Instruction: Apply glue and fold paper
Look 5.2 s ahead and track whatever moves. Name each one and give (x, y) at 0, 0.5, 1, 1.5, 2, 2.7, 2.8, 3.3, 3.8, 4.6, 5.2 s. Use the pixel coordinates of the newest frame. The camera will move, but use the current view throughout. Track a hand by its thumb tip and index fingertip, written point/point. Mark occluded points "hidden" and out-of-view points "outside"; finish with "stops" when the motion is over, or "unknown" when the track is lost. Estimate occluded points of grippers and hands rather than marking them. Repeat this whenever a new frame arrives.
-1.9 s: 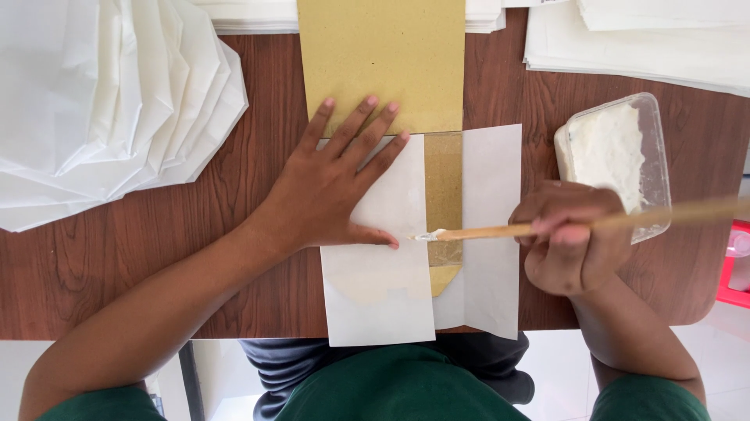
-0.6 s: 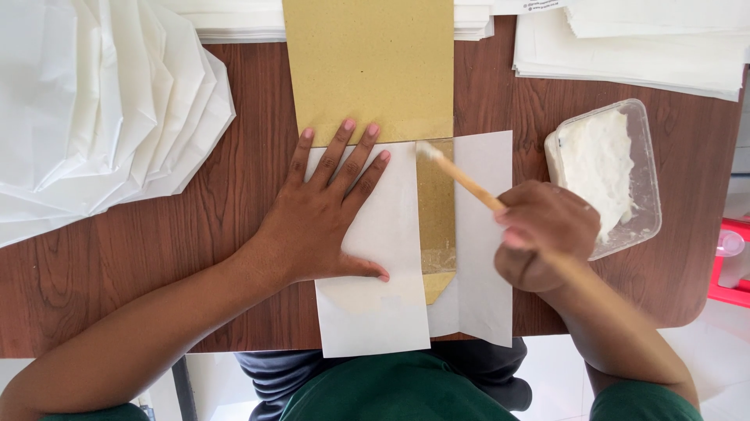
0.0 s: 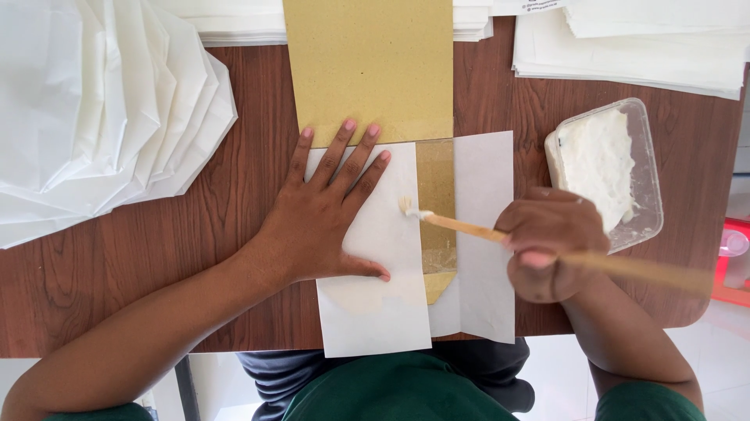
long wooden glue brush: (539, 248) (542, 237) (523, 290) (551, 286) (542, 297) (526, 295) (531, 309) (569, 270) (584, 236) (580, 275) (647, 186)
left hand: (394, 281)/(387, 152) (395, 282)/(387, 152) (394, 283)/(388, 152) (394, 278)/(389, 152) (406, 253)/(401, 144) (401, 266)/(401, 144) (401, 267)/(401, 144) (403, 266)/(402, 144) (403, 267)/(402, 143) (404, 268)/(404, 143) (410, 246)/(402, 143)
right hand: (532, 251)/(512, 249) (525, 236)/(508, 222) (492, 285)/(492, 260) (544, 298)/(538, 279) (503, 288)/(497, 262) (501, 243)/(508, 266) (501, 313)/(504, 282) (556, 280)/(526, 269) (548, 251)/(516, 244) (558, 281)/(524, 260) (726, 187)/(659, 175)

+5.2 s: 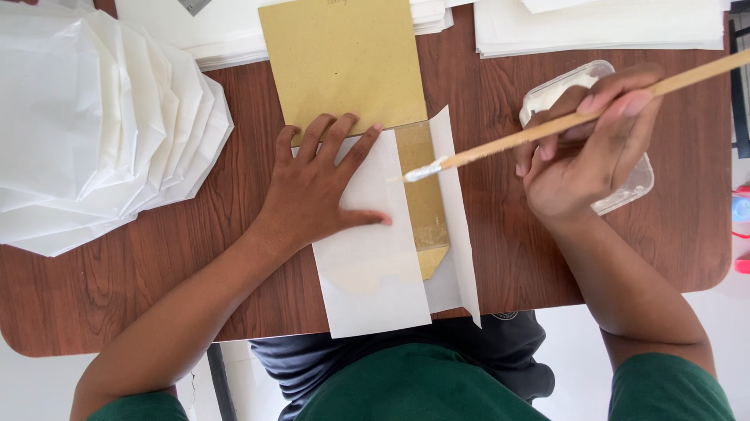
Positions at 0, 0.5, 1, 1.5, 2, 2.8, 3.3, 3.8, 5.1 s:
long wooden glue brush: (574, 119) (554, 83) (474, 110) (496, 109) (480, 127) (472, 134) (723, 111) outside outside
left hand: (396, 224)/(374, 127) (400, 345)/(429, 306) (421, 334)/(434, 303) (391, 303)/(385, 232) (377, 313)/(371, 179) (385, 294)/(385, 177) (375, 250)/(369, 161) (364, 246)/(358, 170) (393, 276)/(359, 171)
right hand: (634, 103)/(587, 109) (605, 67)/(567, 75) (525, 72)/(501, 94) (550, 71)/(524, 95) (522, 80)/(510, 104) (513, 84)/(504, 110) outside outside outside

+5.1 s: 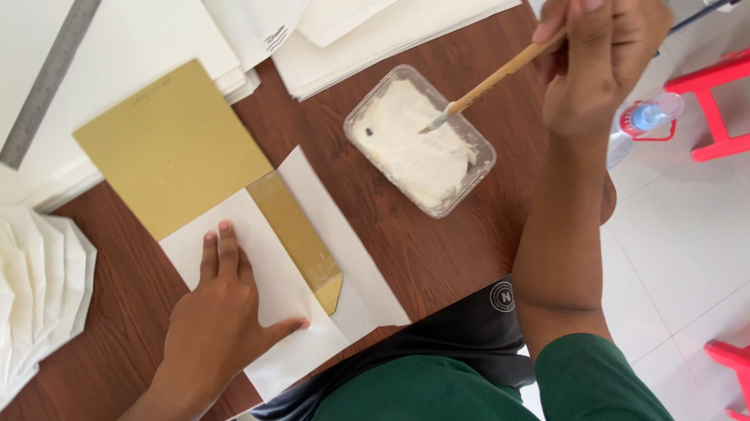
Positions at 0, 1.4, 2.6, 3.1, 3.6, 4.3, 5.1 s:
long wooden glue brush: (518, 62) (360, 255) (366, 266) (353, 218) (369, 274) (377, 275) (362, 261)
left hand: (306, 324)/(234, 240) (309, 309)/(243, 241) (302, 314)/(247, 252) (301, 316)/(243, 253) (301, 316)/(241, 265) stops
right hand: outside/(537, 37) (372, 252)/(370, 245) (373, 280)/(372, 264) (345, 216)/(351, 233) (395, 296)/(390, 266) (366, 285)/(378, 279) (359, 264)/(355, 262)

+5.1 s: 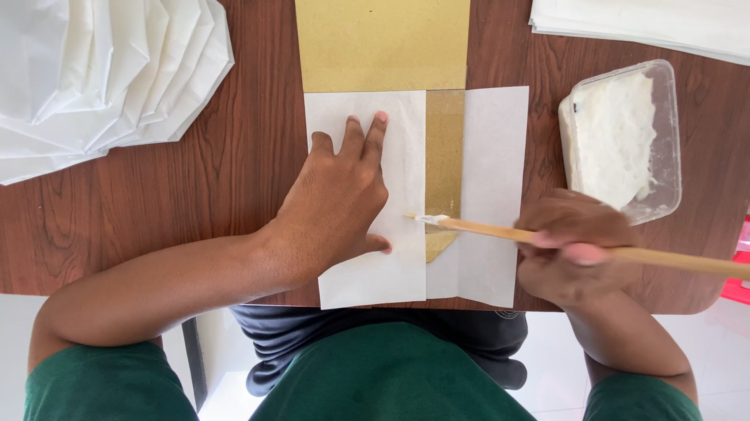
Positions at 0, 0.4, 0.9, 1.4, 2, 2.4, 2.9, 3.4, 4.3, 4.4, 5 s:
long wooden glue brush: (568, 244) (573, 233) (564, 204) (514, 185) (580, 202) (555, 303) (575, 293) (583, 291) (655, 261) (694, 249) outside
left hand: (390, 249)/(360, 163) (390, 249)/(360, 164) (392, 249)/(359, 167) (392, 248)/(366, 153) (390, 249)/(362, 158) (390, 249)/(363, 156) (390, 248)/(362, 154) (390, 248)/(368, 147) (390, 248)/(364, 156) (389, 247)/(369, 150) (376, 244)/(363, 139)
right hand: (582, 249)/(539, 238) (583, 226)/(546, 228) (523, 208)/(500, 226) (490, 197)/(476, 224) (561, 193)/(549, 206) (529, 303)/(519, 303) (530, 282)/(515, 274) (531, 284)/(509, 271) (655, 265)/(599, 271) outside/(744, 245) outside

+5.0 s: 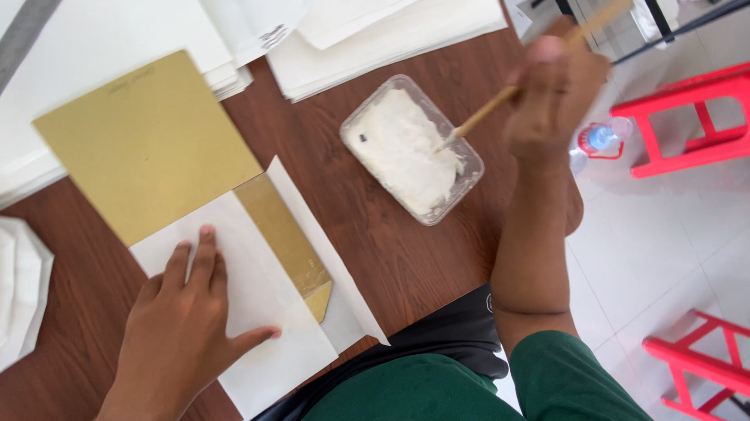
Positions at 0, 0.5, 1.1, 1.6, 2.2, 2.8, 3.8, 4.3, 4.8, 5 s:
long wooden glue brush: (525, 78) (540, 85) (501, 73) (411, 298) (369, 372) (345, 372) (366, 335) (377, 340) (362, 339) (364, 309)
left hand: (276, 331)/(210, 254) (275, 331)/(210, 251) (284, 330)/(213, 256) (290, 323)/(218, 269) stops
right hand: (556, 54)/(526, 74) (551, 55)/(524, 97) (559, 8)/(522, 57) (444, 260)/(439, 268) (354, 369)/(408, 377) (348, 404)/(387, 370) (325, 369)/(346, 356) (359, 363)/(376, 333) (322, 375)/(343, 358) (339, 339)/(363, 336)

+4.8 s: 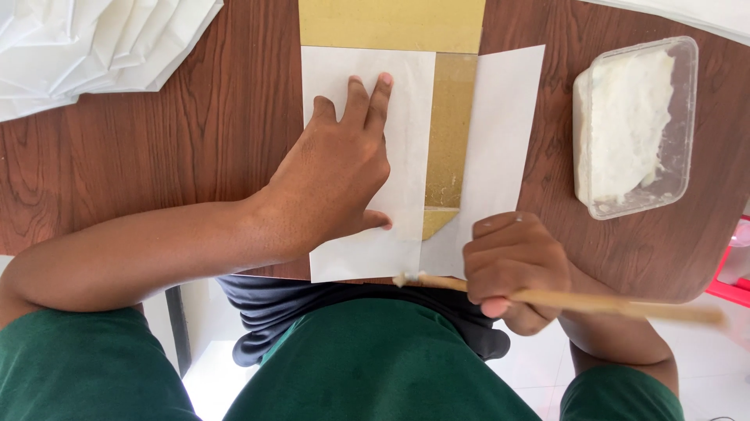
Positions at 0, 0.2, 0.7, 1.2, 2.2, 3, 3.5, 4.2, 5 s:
long wooden glue brush: (545, 298) (575, 272) (553, 319) (567, 306) (568, 309) (717, 121) (676, 96) stops
left hand: (391, 222)/(361, 125) (391, 223)/(361, 126) (390, 222)/(363, 124) (390, 223)/(365, 120) (390, 224)/(365, 121) (380, 223)/(367, 108) (373, 222)/(364, 107) (357, 181)/(354, 108) (353, 189)/(353, 117)
right hand: (493, 308)/(482, 298) (549, 288)/(525, 292) (513, 321)/(496, 301) (568, 326)/(546, 298) (512, 308)/(499, 295) outside outside/(748, 83) outside (541, 294)/(528, 256)

